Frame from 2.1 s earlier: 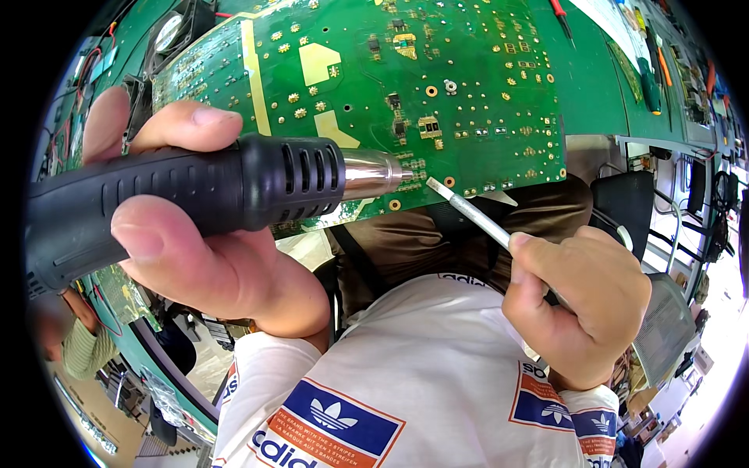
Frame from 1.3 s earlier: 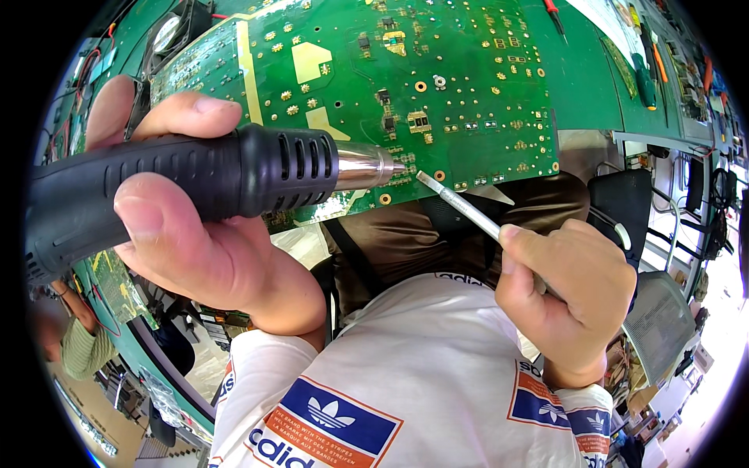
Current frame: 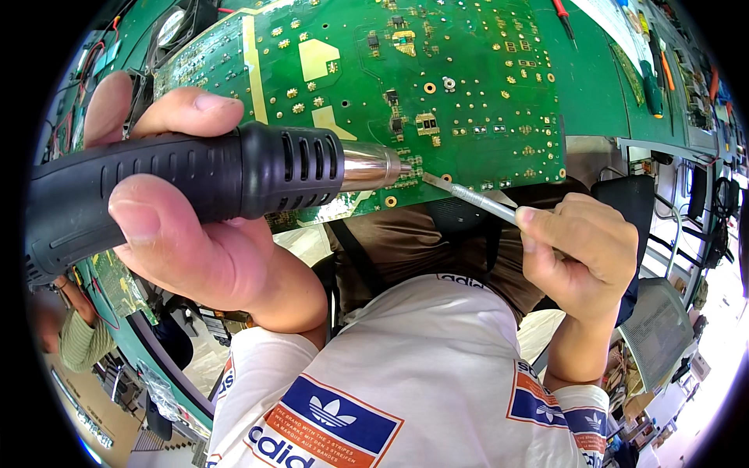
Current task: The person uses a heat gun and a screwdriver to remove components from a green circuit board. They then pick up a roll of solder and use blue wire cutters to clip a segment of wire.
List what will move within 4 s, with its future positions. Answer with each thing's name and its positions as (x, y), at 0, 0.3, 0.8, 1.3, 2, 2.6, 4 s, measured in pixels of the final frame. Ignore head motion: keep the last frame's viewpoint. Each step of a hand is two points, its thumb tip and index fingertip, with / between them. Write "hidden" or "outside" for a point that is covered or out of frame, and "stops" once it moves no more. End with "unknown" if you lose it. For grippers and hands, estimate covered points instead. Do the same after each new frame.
silver flat-tip screwdriver: (497, 209) (500, 202) (495, 216) (474, 239) (470, 239) stops
right hand: (526, 222)/(525, 214) (531, 218)/(528, 205) (524, 237)/(519, 224) (494, 276)/(494, 247) (482, 270)/(485, 248) (472, 269)/(478, 251) (483, 281)/(479, 257)

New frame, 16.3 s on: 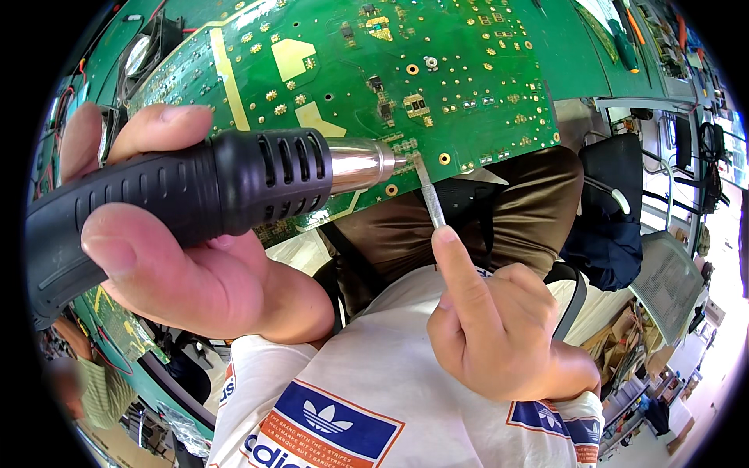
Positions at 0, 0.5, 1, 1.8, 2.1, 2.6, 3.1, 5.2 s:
black heat gun: hidden hidden (187, 205) (177, 226) (179, 221) (175, 215) stops
silver flat-tip screwdriver: (442, 229) (466, 218) (562, 199) (473, 233) (462, 242) (445, 237) (445, 236) (445, 229)
right hand: (472, 298)/(449, 229) (475, 281)/(476, 217) (582, 257)/(588, 220) (510, 285)/(492, 240) (492, 300)/(474, 240) (480, 300)/(456, 244) (479, 298)/(456, 244) (473, 287)/(450, 230)

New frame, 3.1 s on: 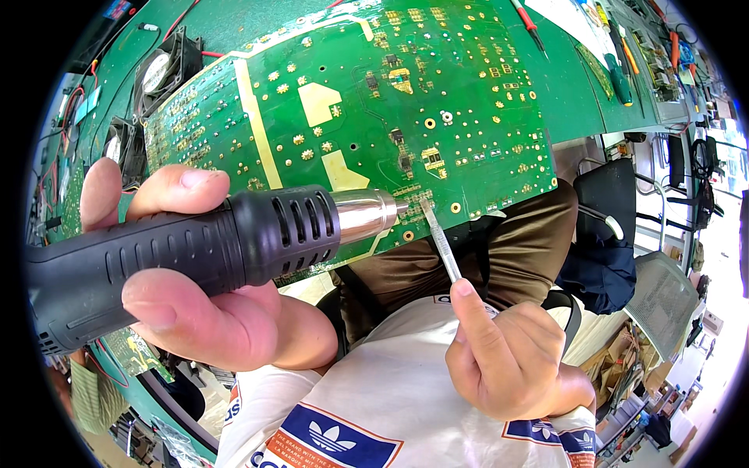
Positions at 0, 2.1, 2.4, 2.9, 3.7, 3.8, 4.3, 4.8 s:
silver flat-tip screwdriver: (454, 274) (455, 267) (448, 272) (461, 269) (448, 271) (450, 269) (448, 269) (473, 255)
left hand: (125, 288)/(102, 173) (125, 282)/(99, 175) (120, 284)/(102, 174) (124, 285)/(99, 173) (113, 285)/(104, 167) stops
right hand: (483, 328)/(466, 282) (478, 318)/(461, 270) (467, 327)/(451, 275) (482, 321)/(465, 270) (470, 326)/(450, 274) (474, 324)/(453, 272) (470, 324)/(451, 271) (481, 315)/(479, 264)

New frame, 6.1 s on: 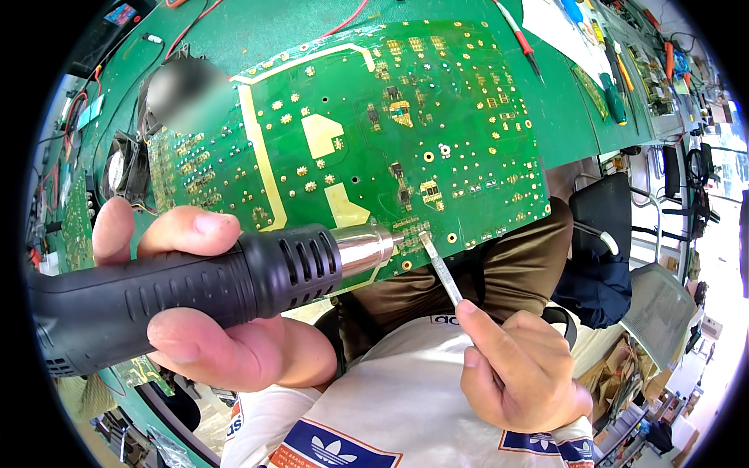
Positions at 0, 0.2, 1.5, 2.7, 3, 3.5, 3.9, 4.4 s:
left hand: (143, 325)/(109, 206) (141, 319)/(112, 203) (143, 314)/(113, 197) stops
right hand: (483, 354)/(469, 304) (481, 358)/(463, 308) (479, 353)/(458, 301) (475, 348)/(455, 296) (460, 355)/(452, 295) (461, 354)/(453, 295) (472, 346)/(450, 297) (468, 348)/(451, 299)

